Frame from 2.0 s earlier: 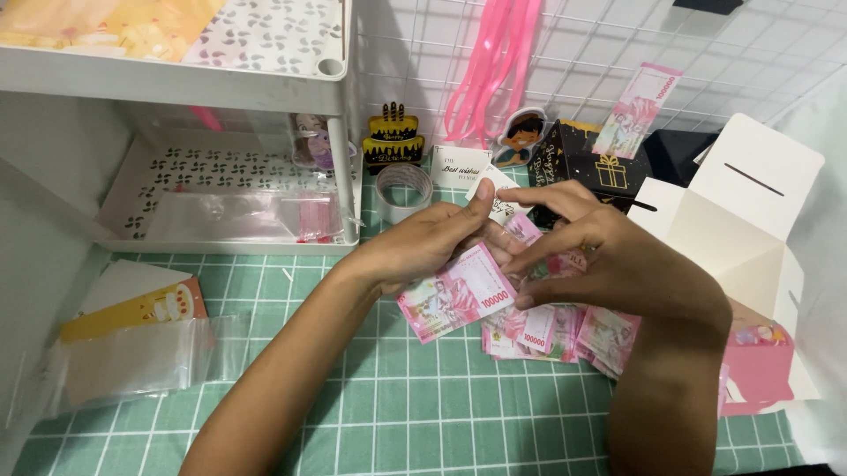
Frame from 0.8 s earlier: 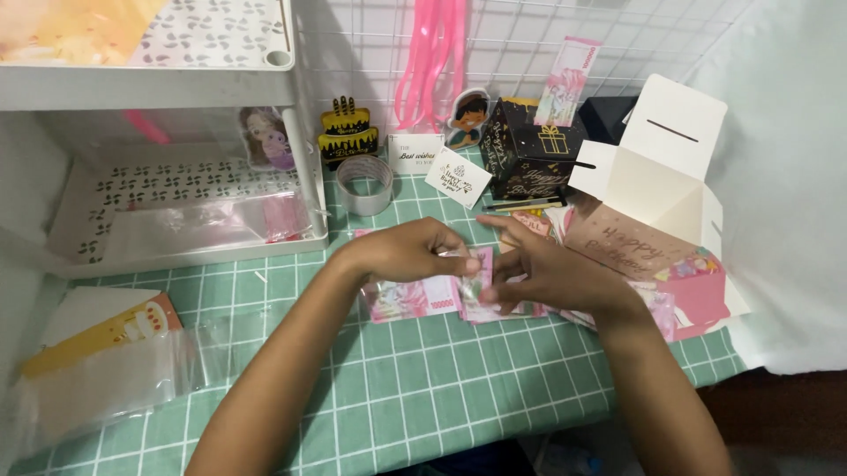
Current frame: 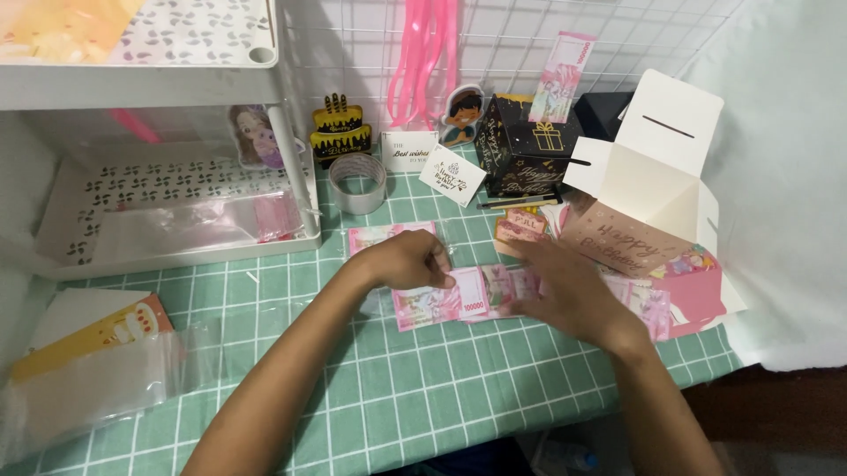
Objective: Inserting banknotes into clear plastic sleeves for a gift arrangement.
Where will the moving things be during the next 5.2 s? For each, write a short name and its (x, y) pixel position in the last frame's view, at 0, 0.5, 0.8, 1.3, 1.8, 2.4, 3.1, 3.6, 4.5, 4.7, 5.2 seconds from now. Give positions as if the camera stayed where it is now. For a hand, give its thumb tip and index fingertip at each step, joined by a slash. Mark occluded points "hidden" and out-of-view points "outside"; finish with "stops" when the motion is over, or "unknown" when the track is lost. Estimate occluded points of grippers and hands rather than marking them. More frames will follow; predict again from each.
small stack of pink banknotes: (386, 238) (386, 238) (386, 238) (386, 238) (386, 238) (386, 238) (392, 249) stops
left hand: (452, 290)/(449, 281) (418, 304)/(415, 285) (383, 320)/(389, 301) (377, 279)/(374, 275) (410, 274)/(406, 232) stops
right hand: (502, 315)/(502, 244) (491, 324)/(460, 253) (499, 321)/(468, 260) (450, 239)/(449, 233) (440, 243)/(438, 236) (436, 250)/(435, 239) (421, 238)/(434, 238) (420, 238)/(430, 237) stops

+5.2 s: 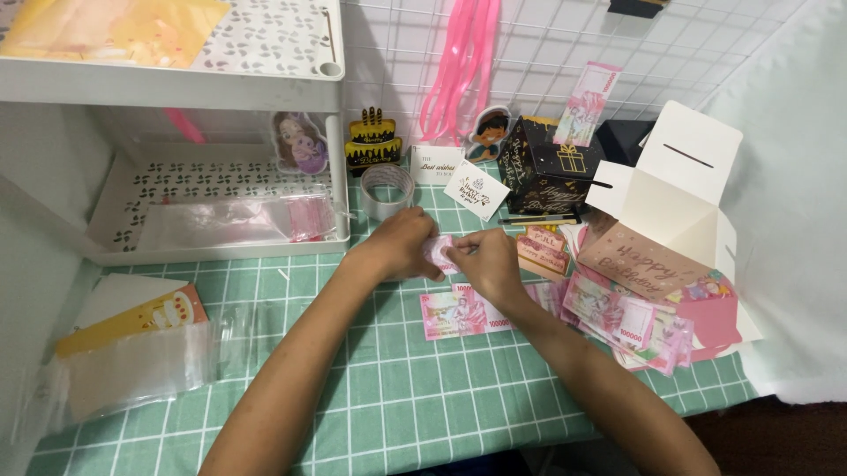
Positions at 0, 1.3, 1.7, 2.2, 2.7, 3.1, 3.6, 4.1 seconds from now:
pink banknote in clear sleeve: (466, 312) (466, 312) (466, 312) (466, 312) (481, 312) (475, 316) (477, 310) (485, 298)
pink 100000 banknote: (446, 253) (470, 245) (520, 226) (480, 248) (478, 231) (474, 198) (504, 195) (562, 195)
clear plastic sleeve: hidden hidden (380, 325) (380, 325) (400, 321) (419, 317) (442, 288) (471, 261)
left hand: (436, 282)/(431, 243) (435, 282)/(430, 245) (437, 275)/(429, 260) (405, 290)/(405, 283) (444, 315)/(454, 314) (464, 321)/(478, 312) (478, 288)/(502, 289) (484, 277)/(519, 250)
right hand: (447, 253)/(453, 244) (490, 240)/(496, 224) (554, 219)/(552, 206) (498, 247)/(492, 212) (504, 229)/(501, 202) (497, 203)/(496, 190) (503, 188)/(502, 176) (563, 188)/(562, 186)

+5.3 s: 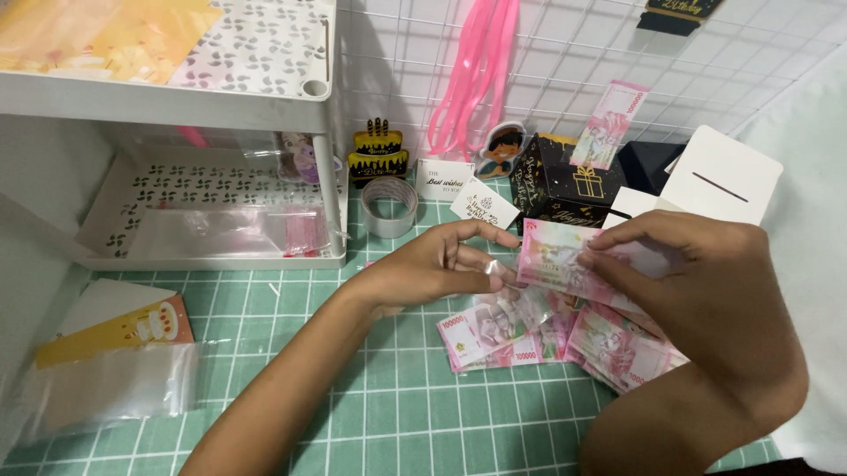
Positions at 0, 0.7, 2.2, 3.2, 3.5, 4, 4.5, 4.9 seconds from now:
pink 100000 banknote: (596, 264) (578, 284) (525, 281) (486, 297) (485, 298) (468, 302) stops
clear plastic sleeve: (476, 291) (465, 293) (449, 298) (445, 308) (443, 308) (434, 306) stops
left hand: (501, 288)/(517, 249) (498, 289)/(519, 251) (483, 223)/(516, 236) stops
right hand: (587, 256)/(599, 254) (573, 273)/(563, 263) (582, 257)/(579, 254) (547, 273)/(534, 267) (538, 266)/(528, 262) (510, 274)/(508, 279) (516, 260)/(509, 261) (510, 267)/(512, 268)

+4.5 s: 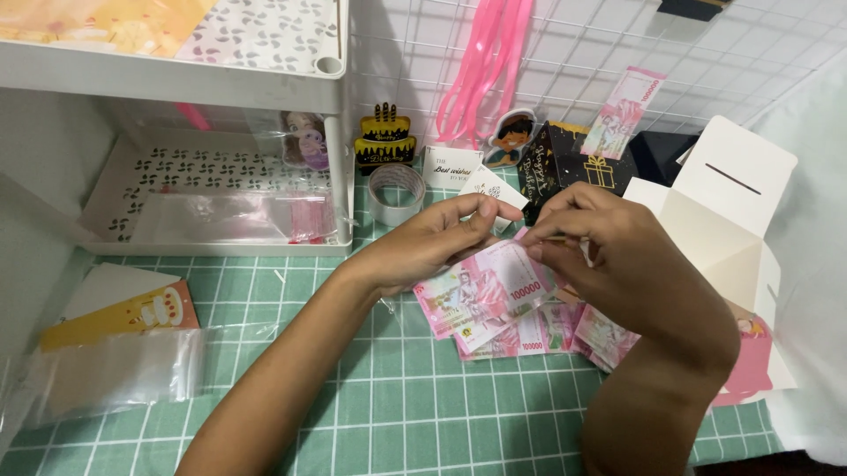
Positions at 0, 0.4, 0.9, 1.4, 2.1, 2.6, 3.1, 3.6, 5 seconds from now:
pink banknote in clear sleeve: (495, 324) (494, 324) (492, 324) (492, 321) (491, 317) (489, 316) (488, 321) (508, 332) (524, 333)
pink 100000 banknote: (480, 288) (478, 287) (474, 284) (464, 289) (457, 288) (451, 290) (449, 291) (434, 325) (417, 340)
clear plastic sleeve: (447, 294) (446, 292) (443, 293) (444, 292) (445, 291) (443, 291) (442, 294) (434, 324) (414, 340)
left hand: (495, 208)/(524, 222) (495, 207)/(525, 221) (489, 199)/(519, 216) (490, 204)/(520, 215) (485, 197)/(512, 201) (486, 196)/(515, 204) (490, 201)/(516, 207) (503, 285)/(508, 262) (401, 339)/(396, 310)
right hand: (530, 249)/(522, 250) (523, 257)/(525, 258) (537, 263)/(524, 254) (530, 270)/(509, 258) (533, 269)/(511, 260) (521, 286)/(500, 267) (522, 290)/(533, 239) (538, 360)/(505, 260) (534, 348)/(519, 298)

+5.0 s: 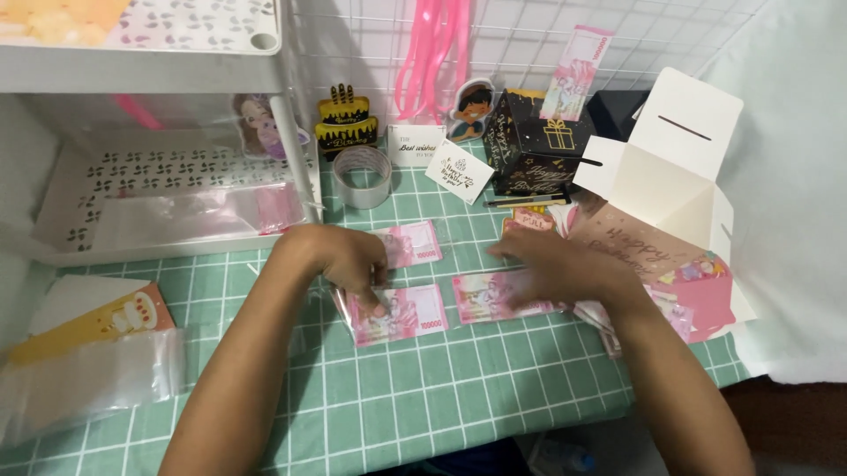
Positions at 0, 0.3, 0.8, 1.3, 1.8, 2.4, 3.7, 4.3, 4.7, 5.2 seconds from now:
small stack of pink banknotes: (404, 246) (404, 246) (404, 246) (404, 246) (418, 232) (417, 225) (431, 214) (434, 223) stops
left hand: (381, 313)/(375, 286) (372, 284)/(368, 283) (417, 276)/(411, 230) (421, 275)/(415, 230) (428, 265)/(417, 221) (429, 260)/(414, 217) (436, 255)/(418, 213) stops
right hand: (510, 307)/(493, 262) (452, 234)/(448, 231) (446, 241)/(444, 235) (453, 246)/(448, 235) (454, 231)/(446, 221) (436, 224)/(439, 217) stops

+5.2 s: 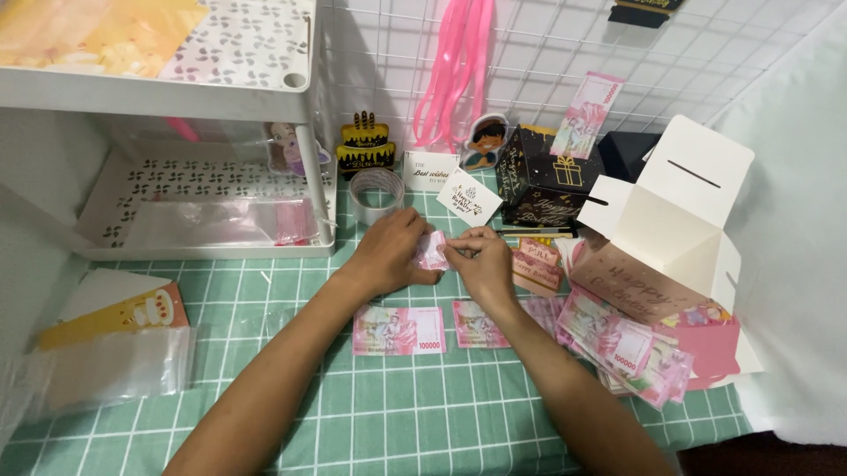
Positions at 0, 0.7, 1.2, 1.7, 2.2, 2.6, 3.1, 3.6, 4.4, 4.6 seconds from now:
small stack of pink banknotes: (430, 253) (432, 252) (434, 252) (438, 249) (435, 250) (421, 263) stops
left hand: (439, 278)/(426, 238) (436, 279)/(427, 237) (435, 281)/(428, 237) (433, 280)/(426, 237) (452, 272)/(446, 228) (458, 249)/(446, 234) (441, 245)/(441, 231) (442, 247)/(442, 232) (436, 246)/(437, 230) (433, 245)/(434, 227)
right hand: (445, 250)/(448, 240) (446, 250)/(447, 240) (453, 246)/(454, 241) (463, 234)/(462, 231) (449, 231)/(454, 235) (448, 231)/(445, 237) (442, 231)/(437, 237) (443, 234)/(437, 239) (440, 235)/(438, 234) (450, 236)/(450, 221)

